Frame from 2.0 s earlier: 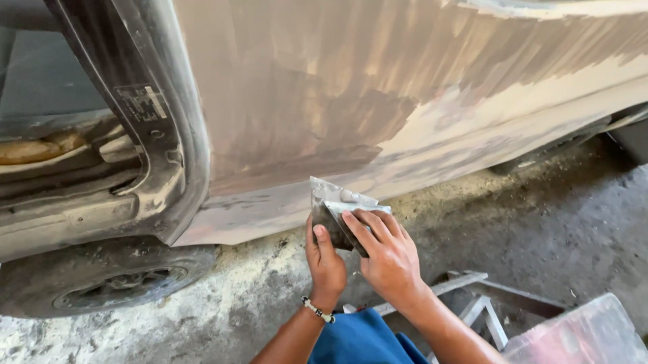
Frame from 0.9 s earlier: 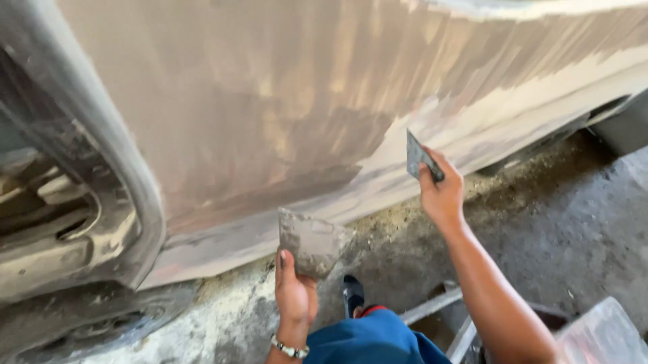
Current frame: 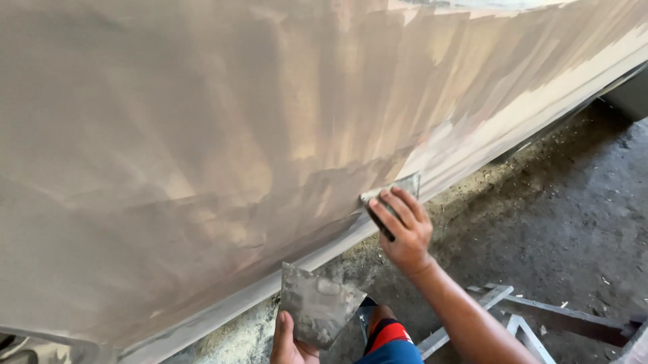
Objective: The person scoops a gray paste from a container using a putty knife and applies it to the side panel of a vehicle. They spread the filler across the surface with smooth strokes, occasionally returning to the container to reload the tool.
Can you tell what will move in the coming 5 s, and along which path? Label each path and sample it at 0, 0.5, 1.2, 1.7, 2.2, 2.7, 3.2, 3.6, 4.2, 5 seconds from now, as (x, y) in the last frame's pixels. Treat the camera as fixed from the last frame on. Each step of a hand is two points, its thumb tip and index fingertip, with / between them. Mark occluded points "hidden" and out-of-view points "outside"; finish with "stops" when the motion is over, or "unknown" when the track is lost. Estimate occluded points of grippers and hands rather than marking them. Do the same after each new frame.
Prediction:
wide metal putty knife with gray filler: (317, 305) (306, 305) (301, 316) (299, 327) (291, 322) (287, 334) (280, 337) (322, 320) (329, 290) (339, 286)
metal putty knife with black grip: (391, 200) (394, 192) (354, 244) (385, 165) (335, 256) (364, 182) (336, 236) (438, 173) (366, 285) (394, 251)
left hand: (283, 311)/(297, 293) (270, 318)/(284, 295) (259, 327)/(283, 305) (260, 341)/(278, 314) (248, 337)/(268, 310) (247, 354)/(262, 320) (242, 362)/(257, 326) (285, 347)/(295, 314) (318, 323)/(319, 290) (318, 317)/(320, 287)
right hand: (378, 209)/(374, 200) (393, 203)/(385, 192) (356, 254)/(341, 243) (377, 174)/(366, 158) (337, 267)/(319, 256) (352, 195)/(339, 177) (351, 246)/(332, 238) (455, 190)/(444, 164) (395, 314)/(364, 293) (417, 266)/(394, 253)

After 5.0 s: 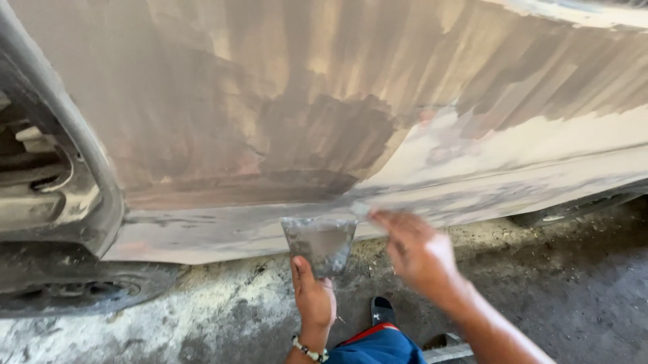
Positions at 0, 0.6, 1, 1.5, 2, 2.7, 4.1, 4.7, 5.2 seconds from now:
wide metal putty knife with gray filler: (320, 244) (302, 252) (286, 257) (298, 243) (305, 238) (308, 243) (287, 248) (292, 251) (294, 250)
metal putty knife with black grip: (373, 212) (403, 151) (346, 211) (322, 229) (325, 259) (441, 96) (437, 129) (394, 151) (433, 93)
left hand: (293, 260)/(304, 241) (275, 266)/(283, 247) (256, 270)/(268, 249) (276, 261)/(284, 239) (285, 257)/(292, 236) (283, 252)/(296, 233) (257, 259)/(267, 240) (263, 260)/(274, 241) (264, 262)/(275, 241)
right hand: (389, 232)/(372, 213) (389, 158)/(388, 142) (348, 226)/(332, 208) (341, 252)/(321, 230) (329, 278)/(313, 257) (455, 117)/(445, 91) (440, 145)/(438, 125) (379, 159)/(378, 145) (431, 110)/(422, 83)

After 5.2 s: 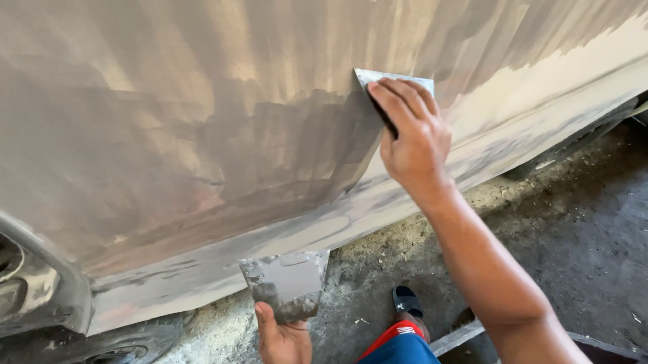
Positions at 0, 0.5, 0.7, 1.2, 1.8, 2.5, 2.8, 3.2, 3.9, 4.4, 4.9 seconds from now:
wide metal putty knife with gray filler: (287, 285) (286, 285) (282, 287) (301, 283) (296, 279) (303, 273) (301, 266) (312, 262) (319, 260) (307, 266) (292, 273)
metal putty knife with black grip: (393, 93) (338, 209) (378, 156) (404, 144) (434, 110) (374, 182) (354, 214) (338, 249) (402, 177) (388, 165) (384, 180)
left hand: (255, 307)/(265, 279) (255, 307)/(266, 278) (250, 309)/(260, 282) (271, 300)/(284, 274) (265, 294)/(278, 269) (270, 288)/(285, 264) (272, 283)/(285, 259) (292, 280)/(302, 258) (295, 274)/(300, 253) (280, 280)/(290, 260) (264, 288)/(271, 266)
right hand: (395, 111)/(378, 85) (340, 218)/(323, 205) (390, 171)/(377, 154) (391, 152)/(389, 139) (440, 125)/(429, 107) (364, 192)/(355, 182) (373, 229)/(356, 210) (354, 269)/(330, 252) (419, 190)/(397, 178) (377, 174)/(368, 163) (386, 190)/(375, 184)

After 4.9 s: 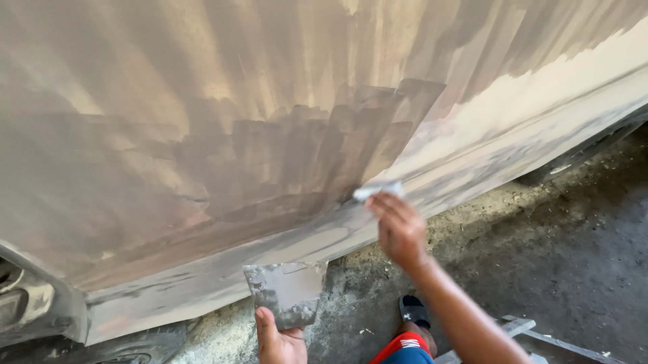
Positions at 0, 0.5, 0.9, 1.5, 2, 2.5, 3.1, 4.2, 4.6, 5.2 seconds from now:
wide metal putty knife with gray filler: (287, 293) (299, 290) (298, 288) (299, 288) (296, 289) (293, 284) (310, 287) (314, 281) (306, 282) (315, 286)
metal putty knife with black grip: (379, 195) (412, 120) (380, 195) (398, 112) (370, 206) (358, 270) (343, 277) (339, 302) (414, 161) (407, 126)
left hand: (257, 310)/(265, 285) (269, 306)/(279, 282) (268, 302)/(278, 281) (269, 302)/(281, 278) (265, 303)/(276, 282) (269, 305)/(276, 277) (293, 308)/(297, 279) (293, 296)/(295, 276) (281, 295)/(287, 276) (287, 296)/(294, 281)
right hand: (381, 206)/(370, 199) (401, 137)/(384, 128) (371, 205)/(360, 196) (391, 130)/(368, 117) (358, 215)/(353, 206) (360, 263)/(359, 250) (348, 285)/(331, 269) (351, 315)/(331, 303) (425, 174)/(416, 165) (396, 134)/(387, 122)

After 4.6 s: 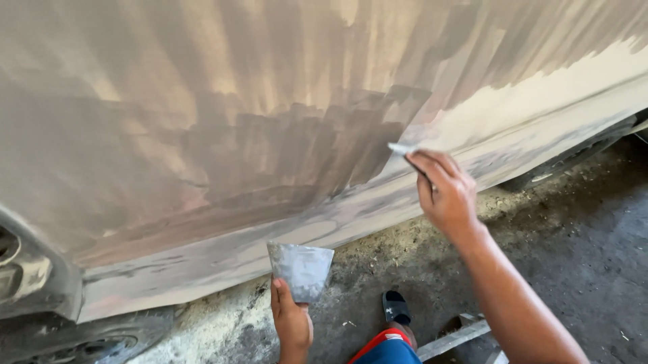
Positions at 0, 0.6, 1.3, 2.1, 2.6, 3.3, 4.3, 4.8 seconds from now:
wide metal putty knife with gray filler: (300, 271) (309, 275) (298, 279) (301, 278) (296, 286) (305, 282) (300, 286) (300, 285)
metal putty knife with black grip: (408, 157) (402, 123) (413, 95) (358, 196) (418, 125) (388, 192) (382, 196) (417, 162)
left hand: (275, 282)/(282, 265) (281, 283)/(289, 270) (271, 291)/(280, 277) (272, 288)/(281, 275) (265, 296)/(275, 279) (275, 287)/(284, 274) (273, 290)/(282, 279) (271, 289)/(279, 278)
right hand: (418, 170)/(410, 160) (391, 130)/(383, 118) (419, 111)/(399, 90) (349, 204)/(342, 195) (419, 136)/(407, 128) (380, 202)/(372, 193) (371, 206)/(361, 197) (411, 169)/(401, 161)

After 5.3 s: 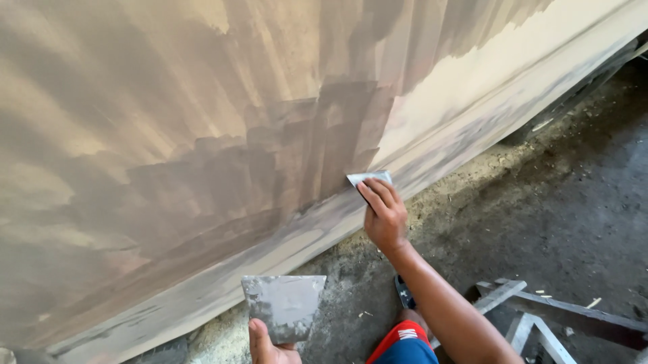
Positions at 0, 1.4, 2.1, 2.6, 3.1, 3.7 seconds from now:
wide metal putty knife with gray filler: (283, 305) hidden hidden (292, 289) (295, 274) (306, 283)
metal putty knife with black grip: (370, 185) (414, 146) (405, 108) (363, 203) (345, 257) (337, 274)
right hand: (368, 198)/(360, 188) (402, 152)/(398, 143) (396, 123)/(382, 112) (374, 214)/(364, 199) (348, 254)/(344, 242) (335, 263)/(327, 249)

